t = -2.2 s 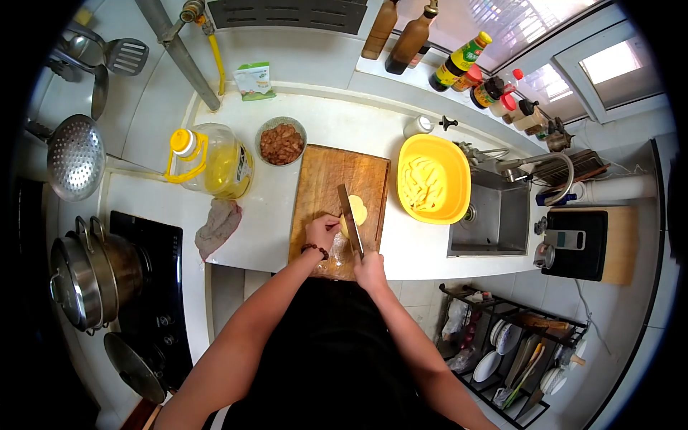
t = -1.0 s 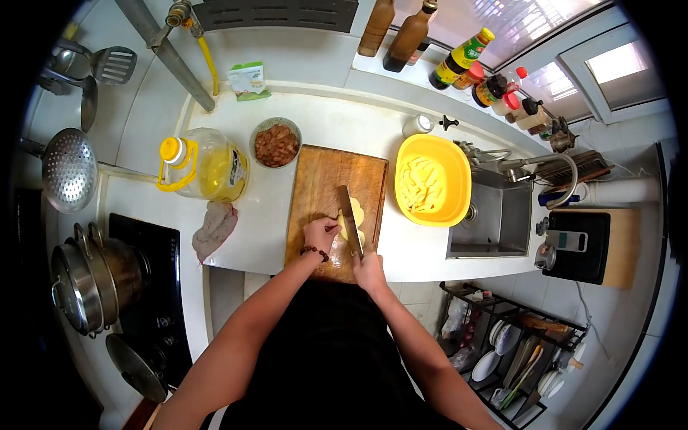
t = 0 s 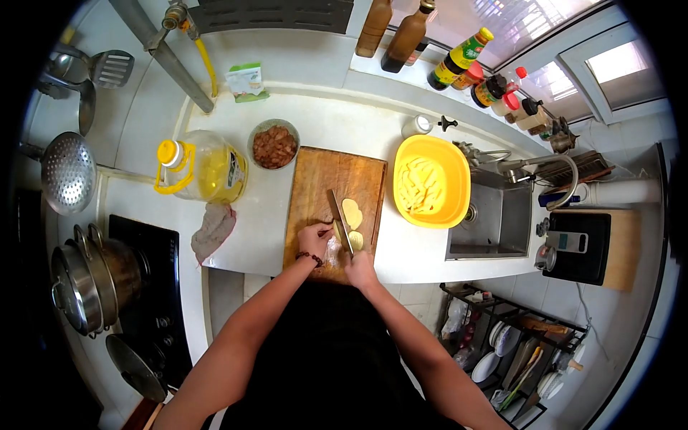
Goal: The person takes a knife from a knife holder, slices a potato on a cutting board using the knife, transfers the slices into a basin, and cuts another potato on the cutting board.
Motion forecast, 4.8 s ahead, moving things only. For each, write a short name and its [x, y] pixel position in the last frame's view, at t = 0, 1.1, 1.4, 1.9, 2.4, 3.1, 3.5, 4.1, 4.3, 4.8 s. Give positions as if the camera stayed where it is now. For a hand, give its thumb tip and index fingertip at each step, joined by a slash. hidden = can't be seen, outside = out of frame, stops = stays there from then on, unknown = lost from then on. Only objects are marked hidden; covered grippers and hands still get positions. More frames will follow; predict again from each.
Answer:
kitchen cleaver: [340, 220] [383, 226] [379, 224] [374, 222] [375, 224] [383, 227] [390, 234] [389, 235] [384, 239] [379, 242]
peeled potato piece: [337, 230] [340, 222] [344, 219] [350, 218] [350, 217] [331, 222] [320, 225] stops
stack of potato slices: [353, 213] [353, 213] [353, 213] [353, 213] [353, 213] [353, 213] [353, 217] [353, 224] [350, 237] [351, 237]
left hand: [333, 229]/[330, 224] [341, 230]/[334, 216] [344, 222]/[338, 209] [354, 227]/[347, 205] [355, 225]/[346, 206] [356, 223]/[355, 193] [354, 221]/[362, 207] [359, 226]/[356, 211] [360, 238]/[351, 229] [359, 240]/[356, 227]
right hand: [347, 251]/[349, 254] [389, 256]/[389, 259] [381, 252]/[382, 254] [378, 251]/[378, 255] [379, 252]/[379, 253] [388, 255]/[388, 259] [393, 267]/[392, 271] [392, 265]/[393, 271] [390, 269]/[389, 272] [385, 270]/[385, 272]

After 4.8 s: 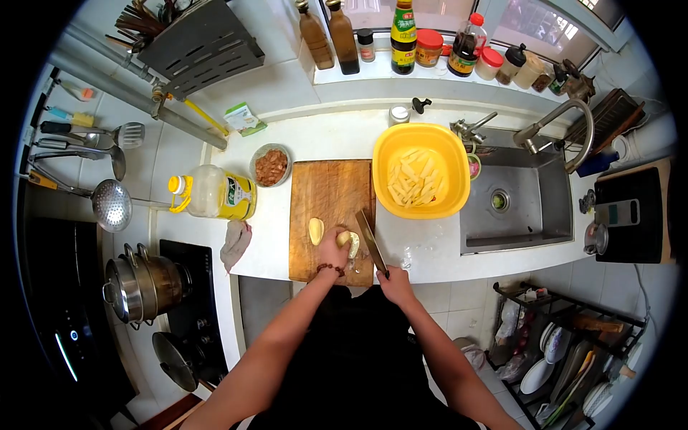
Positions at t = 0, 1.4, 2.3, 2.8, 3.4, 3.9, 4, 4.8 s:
kitchen cleaver: [370, 240] [365, 240] [360, 243] [352, 240] stops
right hand: [378, 268]/[382, 271] [370, 270]/[374, 270] [355, 271]/[358, 273] [352, 271]/[354, 274] [353, 269]/[354, 274] [354, 276]/[357, 273] stops

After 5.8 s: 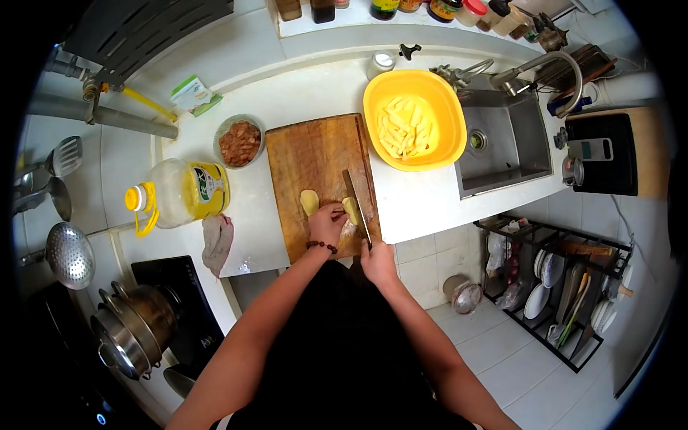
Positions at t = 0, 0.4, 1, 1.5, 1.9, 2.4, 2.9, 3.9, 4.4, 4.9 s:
kitchen cleaver: [356, 203] [354, 205] [353, 203] [355, 206] [354, 193] [318, 195] stops
left hand: [346, 214]/[340, 204] [348, 211]/[344, 204] [347, 211]/[343, 204] [345, 213]/[342, 204] [296, 200]/[287, 187] [307, 206]/[302, 190] [307, 207]/[299, 195] stops
right hand: [364, 237]/[366, 242] [363, 241]/[363, 238] [361, 235]/[364, 240] [362, 239]/[365, 242] [363, 229]/[364, 233] [327, 229]/[329, 230] [323, 230]/[326, 233] [324, 231]/[328, 231] [324, 229]/[328, 237] [326, 226]/[330, 230]

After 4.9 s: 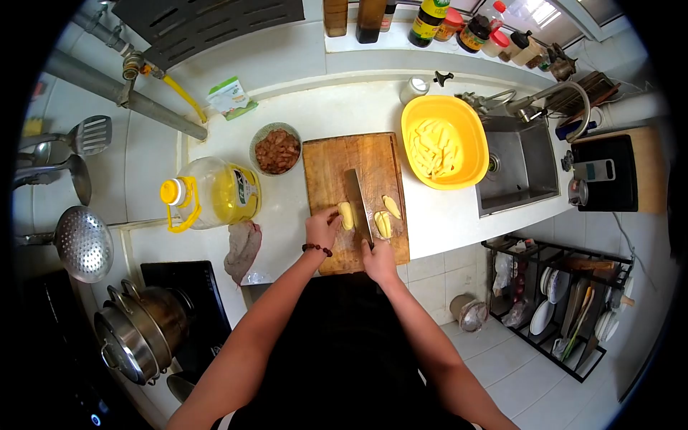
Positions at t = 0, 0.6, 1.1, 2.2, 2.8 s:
kitchen cleaver: [358, 205] [349, 207] [351, 211] [385, 203] [335, 157]
left hand: [342, 215]/[338, 207] [341, 214]/[336, 207] [343, 219]/[338, 203] [320, 210]/[320, 202] [339, 218]/[332, 211]
right hand: [364, 237]/[366, 241] [355, 239]/[360, 246] [358, 244]/[361, 247] [421, 214]/[419, 205] [353, 166]/[359, 168]

